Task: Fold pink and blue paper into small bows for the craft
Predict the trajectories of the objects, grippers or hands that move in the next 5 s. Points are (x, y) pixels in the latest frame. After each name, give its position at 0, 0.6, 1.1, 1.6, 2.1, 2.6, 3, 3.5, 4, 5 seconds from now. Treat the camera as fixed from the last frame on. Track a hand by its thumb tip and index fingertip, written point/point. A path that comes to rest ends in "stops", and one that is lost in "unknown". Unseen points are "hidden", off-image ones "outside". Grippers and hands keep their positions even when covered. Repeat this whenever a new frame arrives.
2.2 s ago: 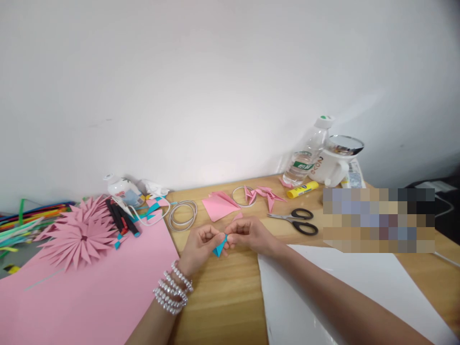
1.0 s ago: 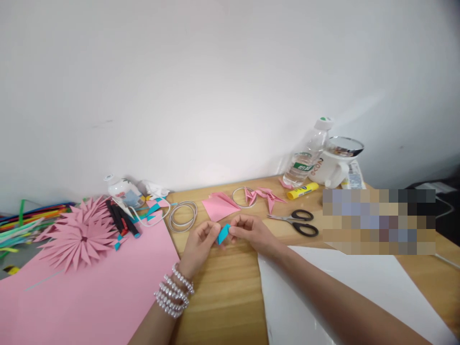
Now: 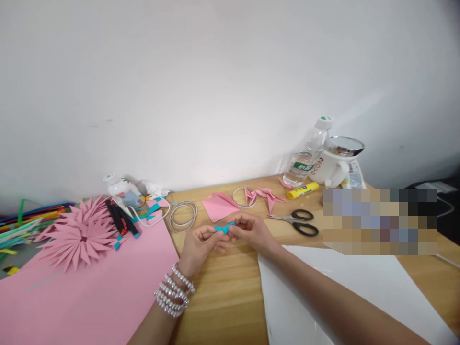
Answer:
small folded blue paper: (224, 229) (226, 233) (224, 231) (223, 228) (243, 220) (247, 220) (243, 220) (239, 225) (240, 231) (240, 231)
small folded pink paper: (237, 219) (237, 219) (237, 219) (237, 219) (237, 219) (237, 219) (231, 223) (216, 225) (217, 229) (220, 231)
left hand: (226, 233)/(226, 237) (226, 233)/(225, 237) (227, 233)/(226, 236) (224, 230)/(224, 233) (216, 225)/(218, 225) (223, 232)/(226, 223) (225, 233)/(230, 233) (214, 224)/(213, 219) (215, 225)/(214, 218) (223, 231)/(220, 225)
right hand: (230, 229)/(230, 227) (230, 227)/(230, 234) (229, 227)/(232, 231) (229, 227)/(227, 228) (248, 213)/(239, 211) (252, 213)/(242, 210) (250, 212)/(242, 210) (245, 217)/(238, 214) (230, 234)/(226, 226) (228, 233)/(230, 234)

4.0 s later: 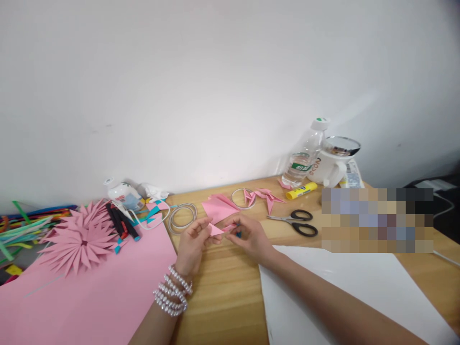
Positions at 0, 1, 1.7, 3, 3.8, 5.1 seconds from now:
small folded pink paper: (216, 231) (219, 233) (220, 236) (226, 236) (223, 240) (223, 240)
left hand: (214, 227)/(213, 220) (222, 233)/(219, 227) (221, 232)/(216, 220) (229, 238)/(230, 239) (223, 238)/(224, 238) (226, 236)/(226, 238)
right hand: (229, 235)/(225, 228) (227, 235)/(229, 236) stops

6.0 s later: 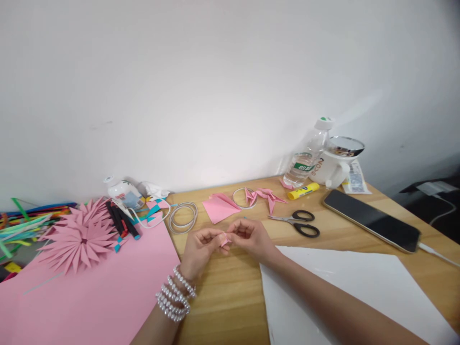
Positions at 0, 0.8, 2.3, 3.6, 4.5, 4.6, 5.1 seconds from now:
left hand: (229, 237)/(230, 238) (229, 238)/(228, 243) (227, 240)/(227, 241) (225, 242)/(223, 238) (224, 233)/(221, 235) (222, 231)/(219, 234) (221, 230)/(219, 230)

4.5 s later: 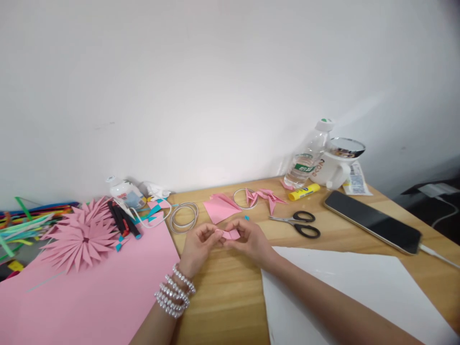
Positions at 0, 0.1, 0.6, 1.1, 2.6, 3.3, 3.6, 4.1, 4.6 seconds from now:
left hand: (224, 233)/(222, 235) (223, 231)/(220, 234) (222, 230)/(220, 230) (230, 237)/(227, 244) (226, 238)/(226, 237) (225, 240)/(227, 241) stops
right hand: (225, 243)/(227, 233) (225, 244)/(227, 232) (227, 236)/(225, 230) (228, 235)/(222, 223) (226, 236)/(225, 238) (226, 238)/(227, 243) (225, 239)/(227, 243) (226, 239)/(227, 243) (224, 243)/(226, 241)

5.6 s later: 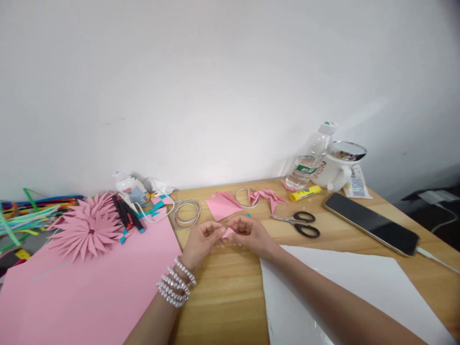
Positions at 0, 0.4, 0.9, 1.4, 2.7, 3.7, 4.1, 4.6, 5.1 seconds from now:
small folded blue paper: (249, 217) (249, 217) (249, 217) hidden (246, 220) (238, 219) stops
small folded pink paper: (228, 233) (229, 234) (229, 232) (225, 225) (213, 218) (221, 222) (219, 225) (221, 226) (226, 226)
left hand: (228, 230)/(229, 235) (231, 233)/(228, 237) (231, 234)/(228, 234) (227, 228)/(224, 221) (212, 216)/(213, 218) (225, 225)/(221, 221) (226, 227)/(225, 229) (229, 230)/(228, 229) (227, 228)/(229, 231)
right hand: (228, 236)/(229, 230) (226, 237)/(229, 235) (229, 228)/(233, 236) (231, 227)/(229, 224) (244, 223)/(241, 210) (235, 220)/(233, 217) (234, 223)/(231, 219) (230, 229)/(231, 223) (233, 224)/(231, 220)

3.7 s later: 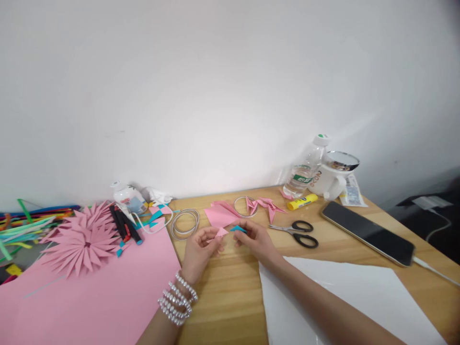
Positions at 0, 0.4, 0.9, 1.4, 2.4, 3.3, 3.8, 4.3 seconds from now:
small folded blue paper: (238, 230) (236, 231) (236, 233) (235, 232) (224, 235) (225, 236) (226, 241) (226, 240)
small folded pink paper: (221, 234) (219, 237) (221, 238) (226, 238) (224, 245) (225, 240) (226, 236) (225, 246)
left hand: (225, 237)/(221, 232) (226, 239)/(225, 240) (229, 242)/(228, 241) (227, 240)/(228, 243) (230, 243)/(229, 241) (228, 241)/(225, 236) (232, 245)/(228, 237) (229, 241)/(230, 240)
right hand: (235, 232)/(233, 228) (234, 234)/(231, 230) (230, 241)/(230, 234) (233, 236)/(231, 231) (233, 238)/(230, 235) (234, 239)/(226, 234) (229, 244)/(228, 240) (229, 242)/(226, 239)

